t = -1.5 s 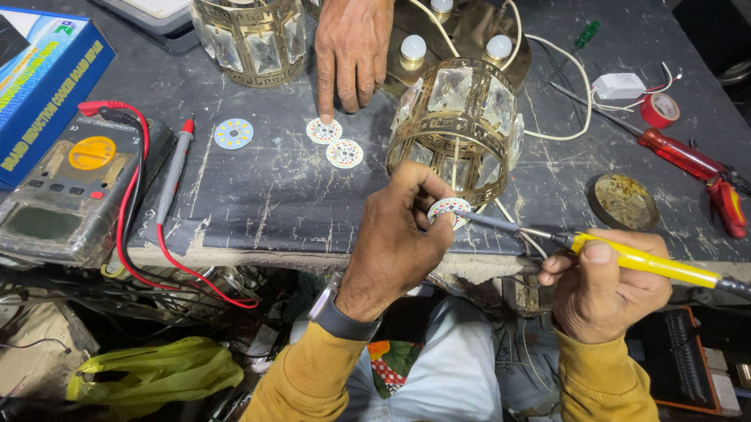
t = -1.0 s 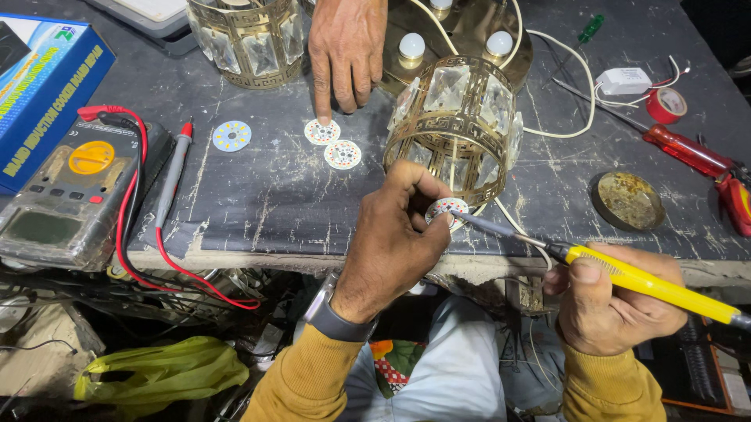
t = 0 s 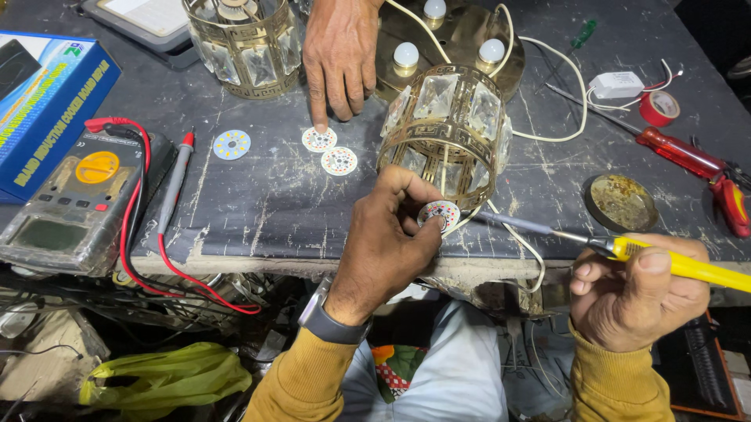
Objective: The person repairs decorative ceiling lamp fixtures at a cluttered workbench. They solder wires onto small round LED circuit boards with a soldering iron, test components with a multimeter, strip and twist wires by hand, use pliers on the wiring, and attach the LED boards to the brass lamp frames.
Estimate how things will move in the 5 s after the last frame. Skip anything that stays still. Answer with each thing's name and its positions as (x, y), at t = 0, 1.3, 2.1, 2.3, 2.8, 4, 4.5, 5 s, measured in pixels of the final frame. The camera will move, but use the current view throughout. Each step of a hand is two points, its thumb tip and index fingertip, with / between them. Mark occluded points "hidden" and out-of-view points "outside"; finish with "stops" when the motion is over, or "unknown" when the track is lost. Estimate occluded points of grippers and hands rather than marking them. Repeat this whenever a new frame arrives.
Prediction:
yellow soldering iron: (634, 252) outside (747, 326) stops
round white LED board: (439, 217) (440, 213) (449, 219) (448, 218) (416, 200) (433, 216) (446, 203) (439, 211)
left hand: (442, 214)/(431, 197) (440, 219)/(432, 198) (443, 230)/(434, 176) (479, 236)/(441, 172) (440, 219)/(368, 150) (456, 235)/(371, 170) (467, 228)/(418, 165) (438, 218)/(410, 165)
right hand: (660, 252)/(630, 254) outside (673, 314)/(643, 317) (579, 298)/(588, 297) (442, 208)/(446, 152) (430, 216)/(437, 170) (452, 208)/(454, 178) (458, 218)/(481, 186)

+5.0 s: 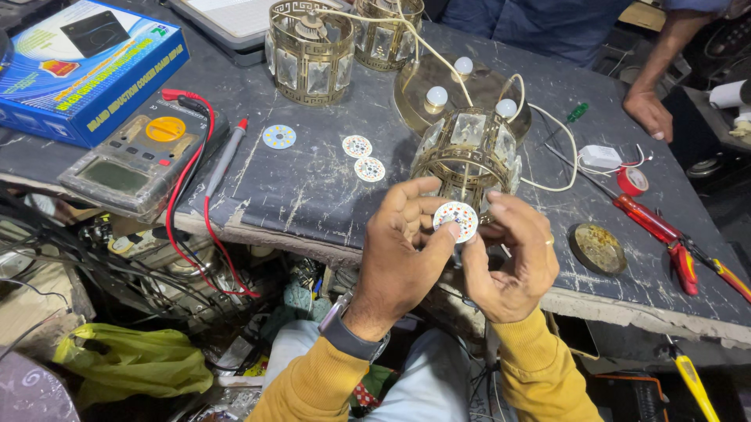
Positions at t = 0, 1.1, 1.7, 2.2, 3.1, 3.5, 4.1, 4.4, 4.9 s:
yellow soldering iron: (686, 372) (686, 372) (644, 314) (600, 255) (583, 259) (577, 268) (577, 268) (584, 266) (577, 283)
left hand: (454, 227)/(436, 181) (450, 233)/(436, 185) (450, 233)/(449, 195) (450, 234)/(449, 200) (452, 235)/(448, 202) stops
right hand: (471, 228)/(497, 203) (706, 375)/(658, 363) outside (628, 245)/(610, 249) (598, 247)/(596, 248) (591, 257)/(601, 257) (594, 261)/(607, 259) (603, 256)/(612, 257) (579, 275)/(602, 272)

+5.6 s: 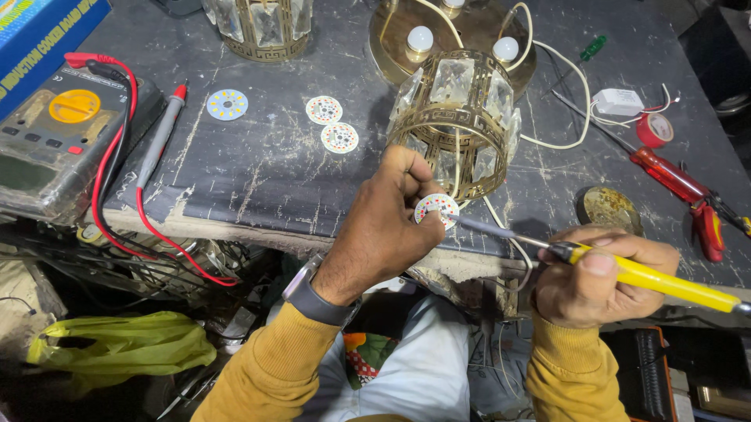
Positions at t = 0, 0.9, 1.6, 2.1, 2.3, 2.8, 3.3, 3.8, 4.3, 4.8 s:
yellow soldering iron: (589, 258) (567, 339) (644, 253) outside outside outside outside outside outside (742, 227)
left hand: (435, 216)/(423, 178) (444, 214)/(430, 190) (441, 211)/(441, 154) (434, 222)/(439, 194) (431, 213)/(435, 189) (423, 223)/(429, 195) (425, 220)/(427, 193) (421, 223)/(423, 196) (426, 220)/(429, 193) (429, 221)/(434, 192)
right hand: (601, 248)/(613, 247) (533, 353)/(581, 311) (675, 255)/(634, 258) outside outside outside outside outside outside outside/(741, 218)

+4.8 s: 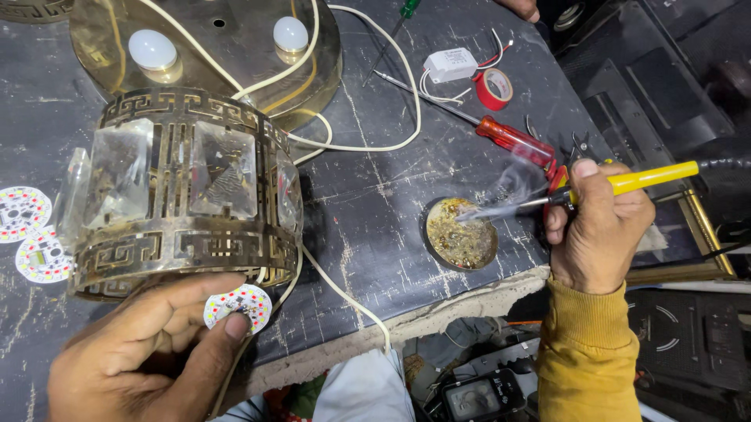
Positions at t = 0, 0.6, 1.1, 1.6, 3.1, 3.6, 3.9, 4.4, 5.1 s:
yellow soldering iron: (584, 192) (584, 194) (580, 193) (581, 195) (588, 203) (599, 202) (607, 188) (573, 259) (439, 281)
round white LED board: (238, 309) (238, 308) (238, 309) (238, 310) (239, 309) (239, 307) (249, 298) (232, 323) (240, 314)
left hand: (240, 318)/(233, 278) (240, 319)/(237, 279) (241, 320)/(239, 280) (241, 320)/(238, 279) (236, 323)/(236, 280) (238, 320)/(236, 278) (240, 313)/(244, 270) (225, 332)/(239, 285) (234, 325)/(247, 277)
right hand: (589, 163)/(581, 182) (591, 164)/(581, 181) (582, 165)/(574, 183) (588, 166)/(579, 182) (590, 186)/(582, 197) (618, 181)/(599, 196) (621, 174)/(603, 187) (595, 261)/(575, 254) (435, 283)/(449, 255)

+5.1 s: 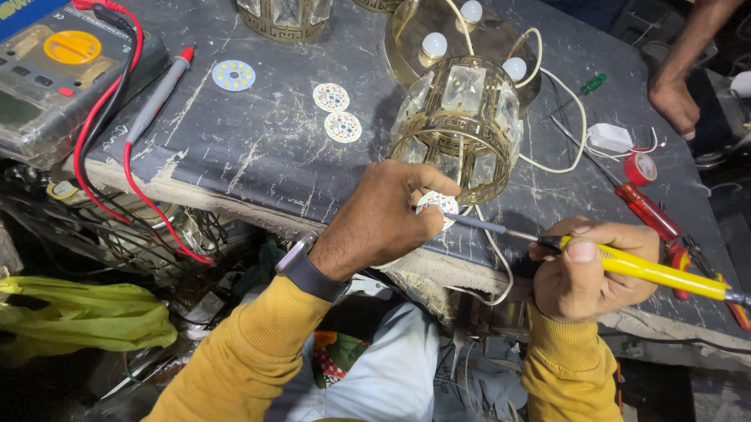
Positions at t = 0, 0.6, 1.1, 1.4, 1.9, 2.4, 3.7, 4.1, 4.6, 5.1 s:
yellow soldering iron: (581, 249) (566, 268) (564, 270) (562, 270) (561, 270) (566, 268) outside outside (655, 366) (655, 366)
round white LED board: (437, 209) (436, 206) (436, 205) (436, 206) (436, 207) (432, 211) (428, 213) (388, 203) (421, 204) (417, 197)
left hand: (435, 211)/(449, 190) (438, 215)/(449, 192) (438, 215)/(448, 193) (437, 215)/(449, 191) (437, 216)/(448, 193) (438, 217)/(449, 196) (421, 223)/(443, 189) (424, 233)/(433, 182) (440, 223)/(433, 167) (434, 223)/(423, 164)
right hand: (584, 243)/(593, 238) (564, 260)/(589, 250) (563, 267)/(585, 254) (559, 268)/(579, 255) (566, 271)/(585, 256) (571, 266)/(588, 256) outside outside (569, 351)/(583, 358) (439, 212)/(427, 171)

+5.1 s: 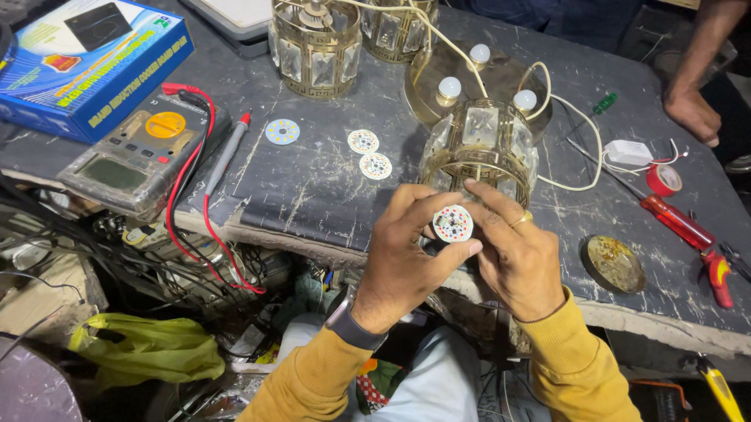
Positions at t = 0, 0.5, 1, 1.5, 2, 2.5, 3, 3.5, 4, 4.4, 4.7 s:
round white LED board: (453, 223) (455, 226) (447, 226) (447, 226) (447, 226) (460, 176) hidden hidden hidden hidden hidden
brass and crystal lamp shade: (480, 152) (480, 152) (480, 152) (476, 158) (473, 163) (480, 168) (479, 172) (481, 168) (480, 171) (480, 176) (462, 166)
white lamp cable: (548, 80) (548, 80) (548, 80) (548, 80) (556, 71) (555, 51) (565, 49) (568, 51) (569, 54) (547, 81) (575, 100)
left hand: (473, 246)/(459, 195) (470, 242)/(452, 200) (486, 259)/(456, 196) (512, 141)/(484, 91) (491, 114)/(507, 97) (504, 123)/(519, 110) (511, 128)/(520, 112) (506, 123)/(497, 130) (502, 130)/(504, 123) (486, 125)/(490, 135) (471, 141)/(466, 126)
right hand: (475, 235)/(462, 200) (477, 234)/(468, 204) (585, 170)/(572, 166) (515, 78)/(482, 104) (490, 120)/(480, 126) (518, 90)/(522, 85) (522, 74)/(542, 71) (529, 78)/(541, 83) (496, 123)/(486, 123) (539, 85)/(532, 80) (601, 85)/(591, 81)

